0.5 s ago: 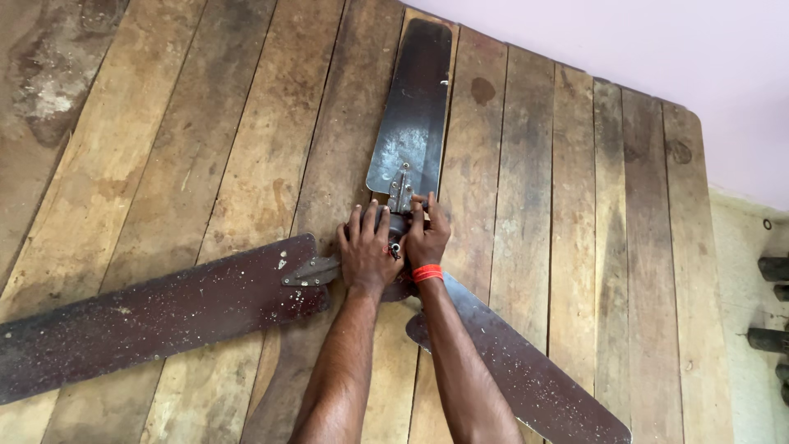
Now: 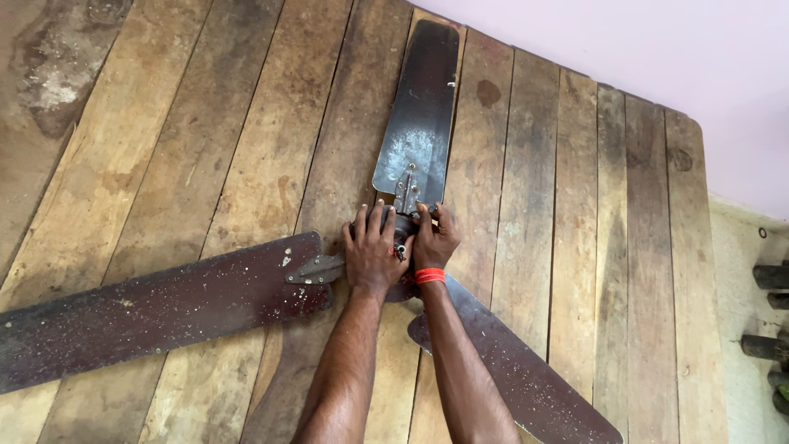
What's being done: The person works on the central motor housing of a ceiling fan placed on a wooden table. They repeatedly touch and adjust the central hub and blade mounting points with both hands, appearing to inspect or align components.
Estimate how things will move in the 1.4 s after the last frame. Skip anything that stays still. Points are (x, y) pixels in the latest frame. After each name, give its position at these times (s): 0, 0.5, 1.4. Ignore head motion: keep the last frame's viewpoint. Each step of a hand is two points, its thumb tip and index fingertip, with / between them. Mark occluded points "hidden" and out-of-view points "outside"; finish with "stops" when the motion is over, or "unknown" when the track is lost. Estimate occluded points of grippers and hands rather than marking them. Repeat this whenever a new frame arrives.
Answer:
right hand: (422, 207)/(427, 203) (420, 207)/(424, 203) (406, 200)/(415, 194)

